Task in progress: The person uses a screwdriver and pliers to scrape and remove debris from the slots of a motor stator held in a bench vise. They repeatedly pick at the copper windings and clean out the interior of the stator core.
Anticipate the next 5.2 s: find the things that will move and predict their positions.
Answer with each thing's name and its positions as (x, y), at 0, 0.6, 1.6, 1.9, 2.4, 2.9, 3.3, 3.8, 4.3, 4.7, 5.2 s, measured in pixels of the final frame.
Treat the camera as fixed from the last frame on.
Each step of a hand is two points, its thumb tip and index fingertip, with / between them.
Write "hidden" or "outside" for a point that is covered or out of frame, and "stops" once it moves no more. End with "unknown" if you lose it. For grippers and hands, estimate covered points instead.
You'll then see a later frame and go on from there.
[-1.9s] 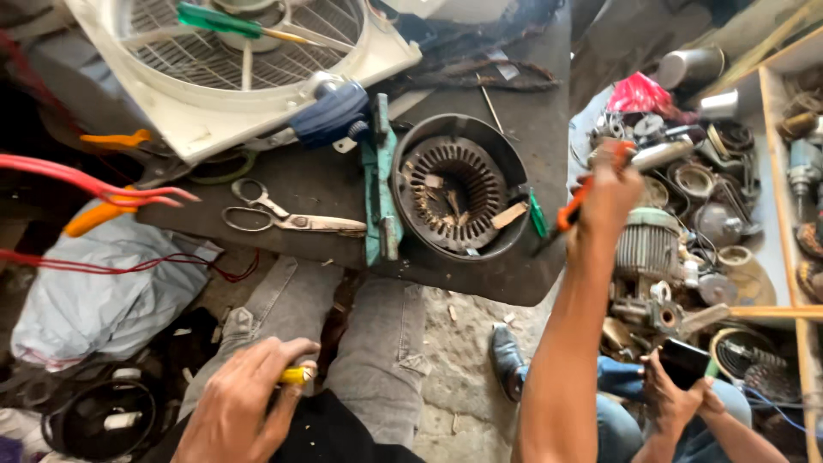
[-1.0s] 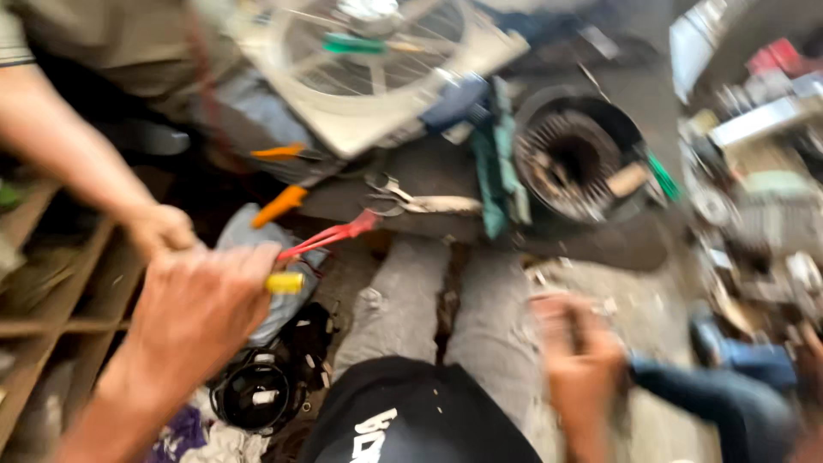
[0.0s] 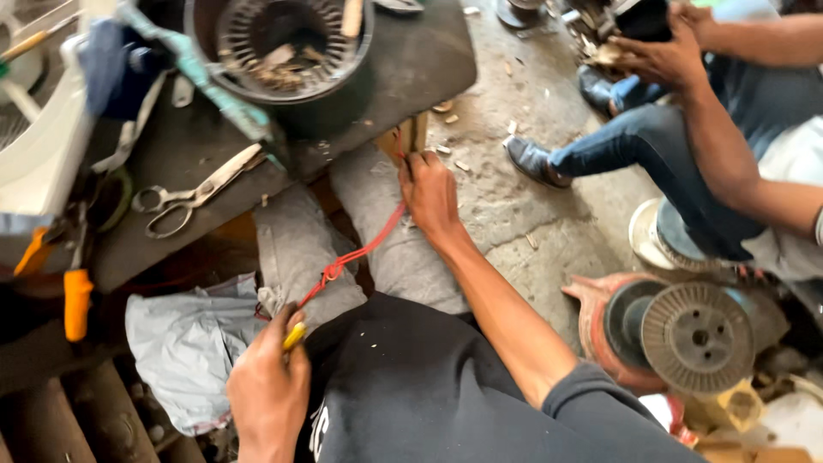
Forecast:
yellow-handled screwdriver: (294, 337) (286, 347) (287, 352) (278, 353) (294, 327) (301, 325) (363, 218) (349, 115) (326, 117) (317, 124) (319, 118)
knotted red wire: (333, 271) (339, 266) (351, 249) (353, 246) (359, 261) (364, 265) (316, 282) stops
left hand: (298, 336)/(292, 302) (299, 330)/(292, 314) (301, 333)/(295, 319) (291, 336)/(287, 327) (304, 314)/(302, 299) (306, 305)/(299, 295) (331, 259)/(326, 199) (256, 152)/(206, 93) (294, 151)/(254, 100) (313, 157)/(287, 100) (309, 157)/(280, 105)
right hand: (405, 166)/(408, 161) (401, 161)/(402, 153) (404, 162)/(400, 148) (403, 163)/(405, 141) (413, 152)/(413, 147) (433, 161)/(432, 156) (384, 205)/(380, 174) (358, 122)/(366, 99) (321, 122)/(334, 105) (313, 128)/(324, 112) (313, 126)/(327, 110)

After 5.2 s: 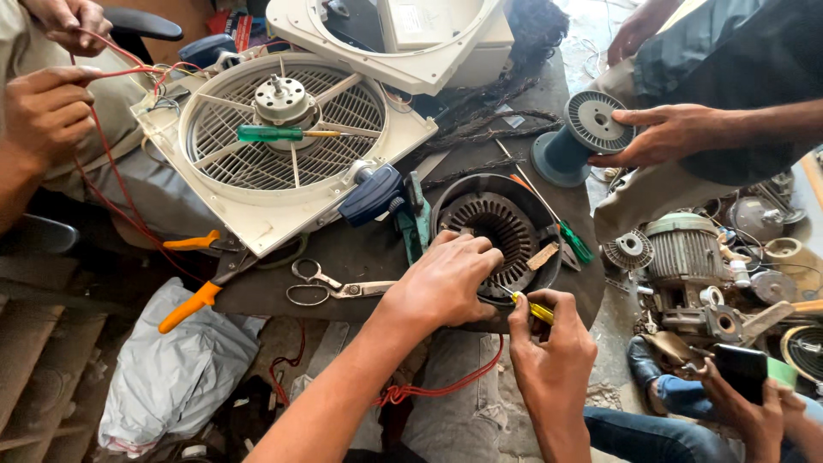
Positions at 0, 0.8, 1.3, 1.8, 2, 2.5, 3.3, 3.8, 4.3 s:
yellow-handled screwdriver: (525, 302) (522, 303) (522, 300) (522, 300) (523, 300) (524, 300) (520, 262) (522, 266) (524, 268)
left hand: (489, 314)/(492, 269) (491, 312)/(491, 265) (487, 311)/(489, 267) (488, 313)/(489, 265) (491, 311)/(489, 265) (494, 312)/(487, 267) (494, 311)/(492, 251) (489, 311)/(488, 238) (494, 312)/(493, 254)
right hand: (517, 304)/(534, 302) (517, 294)/(531, 297) (517, 294)/(532, 298) (519, 293)/(533, 298) (521, 294)/(535, 300) (519, 293)/(532, 299) (504, 260)/(522, 260) (501, 272)/(517, 263) (507, 272)/(525, 260)

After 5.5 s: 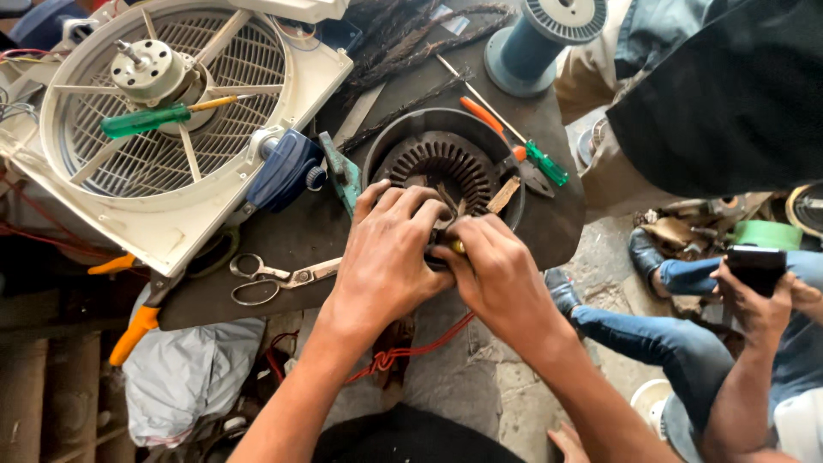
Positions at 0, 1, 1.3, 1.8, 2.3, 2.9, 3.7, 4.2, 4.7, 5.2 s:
yellow-handled screwdriver: (457, 246) (458, 257) (536, 242) (474, 245) (464, 248) (522, 229) (486, 246) (456, 246) (453, 209) (451, 234)
left hand: (445, 264)/(443, 214) (451, 269)/(445, 206) (452, 274)/(443, 216) (445, 272)/(436, 214) (432, 252)/(435, 210) (453, 273)/(440, 208) (450, 269)/(446, 211) (440, 252)/(441, 198) (441, 262)/(434, 193) (444, 246)/(431, 185)
right hand: (447, 250)/(450, 231) (448, 257)/(459, 242) (528, 244)/(543, 228) (465, 250)/(479, 233) (449, 246)/(459, 236) (514, 230)/(537, 218) (476, 250)/(496, 232) (443, 246)/(452, 230) (445, 225)/(448, 207) (446, 238)/(447, 220)

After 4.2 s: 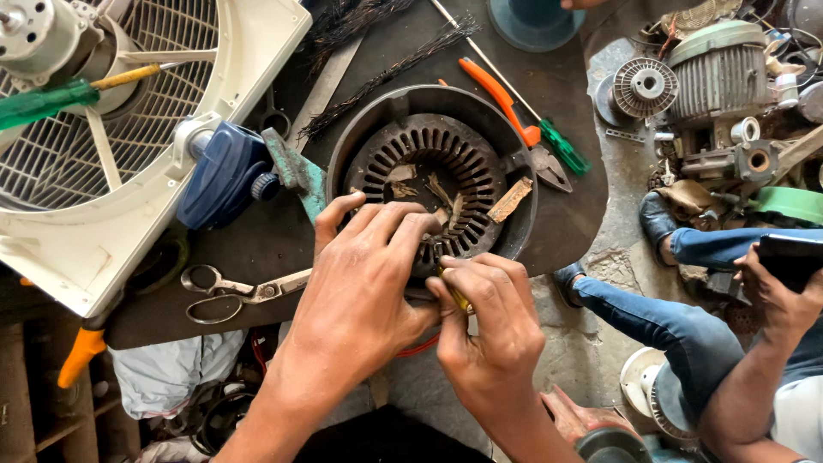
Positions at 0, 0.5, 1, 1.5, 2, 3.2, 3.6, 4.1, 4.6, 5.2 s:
yellow-handled screwdriver: (453, 286) (449, 232) (446, 281) (419, 314) (519, 294) (493, 282) (462, 243) (459, 224) (447, 248) (472, 293)
left hand: (431, 290)/(433, 219) (432, 302)/(423, 217) (438, 279)/(420, 203) (439, 286)/(407, 182) (447, 308)/(427, 226) (453, 313)/(432, 213) (450, 312)/(418, 207) (446, 301)/(393, 181) (412, 267)/(381, 173) (415, 275)/(364, 177)
right hand: (436, 281)/(448, 268) (438, 252)/(443, 229) (439, 282)/(440, 266) (411, 287)/(416, 271) (530, 313)/(562, 296) (498, 286)/(533, 254) (479, 246)/(472, 187) (477, 222)/(462, 159) (473, 254)/(422, 212) (495, 379)/(480, 353)

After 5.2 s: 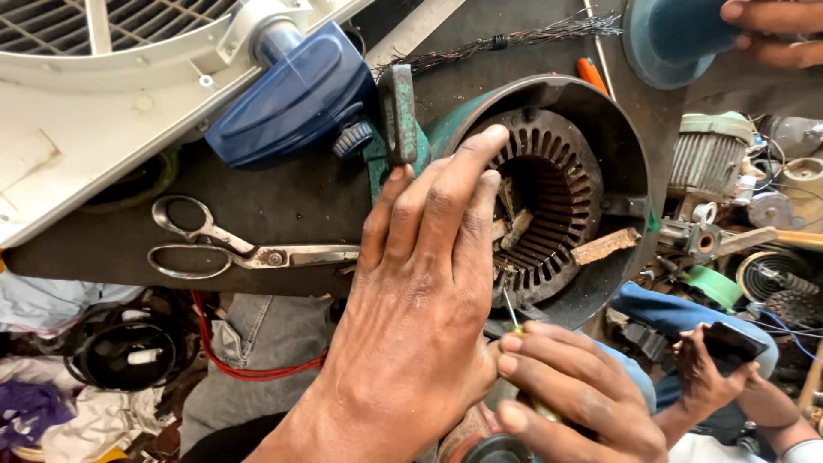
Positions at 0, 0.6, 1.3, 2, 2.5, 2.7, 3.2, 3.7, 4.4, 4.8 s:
yellow-handled screwdriver: (521, 334) (590, 335) (568, 347) (579, 358) (590, 368) (596, 369) (524, 307) (547, 302) (544, 319) (543, 312)
left hand: (476, 299)/(486, 161) (494, 321)/(501, 166) (505, 350)/(519, 205) (541, 372)/(580, 229) (513, 371)/(524, 245) (515, 367)/(523, 250) (482, 358)/(525, 233) (510, 357)/(530, 233) (513, 327)/(528, 235) (531, 344)/(527, 241)
right hand: (520, 442)/(523, 415) (627, 334)/(649, 305) (579, 356)/(611, 318) (509, 348)/(514, 315) (606, 397)/(633, 383) (618, 395)/(647, 368) (458, 394)/(485, 370) (638, 394)/(612, 366) (609, 374)/(579, 340) (639, 339)/(641, 311)

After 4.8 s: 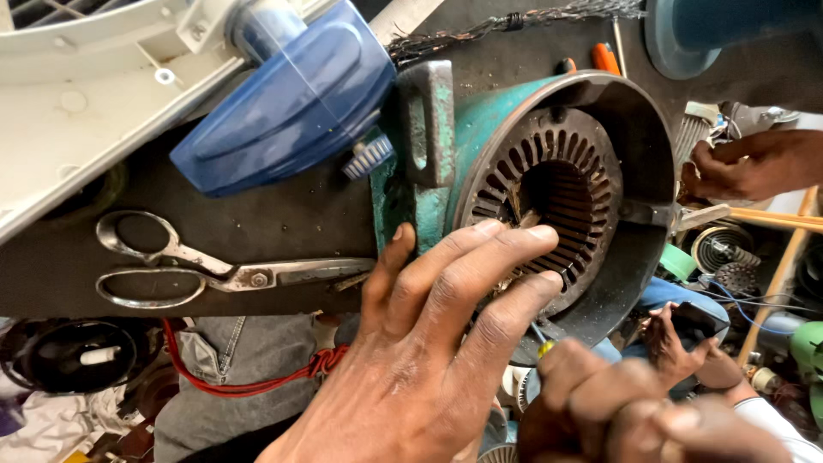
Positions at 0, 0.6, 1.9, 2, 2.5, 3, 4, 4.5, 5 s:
yellow-handled screwdriver: (547, 347) (549, 354) (529, 373) (531, 369) (561, 375) (531, 374) (540, 373) (512, 386) (538, 393)
left hand: (552, 406)/(542, 281) (525, 382)/(545, 276) (533, 394)/(558, 285) (531, 397)/(557, 289) (530, 419)/(550, 297) (523, 392)/(546, 298) (531, 406)/(549, 304) (495, 406)/(558, 311) (444, 419)/(544, 311)
right hand: (654, 383)/(657, 353) (628, 382)/(622, 330) (539, 423)/(549, 405) (540, 448)/(538, 435) (659, 413)/(658, 388) (610, 394)/(634, 356) (592, 402)/(601, 382) (471, 452)/(483, 460) outside

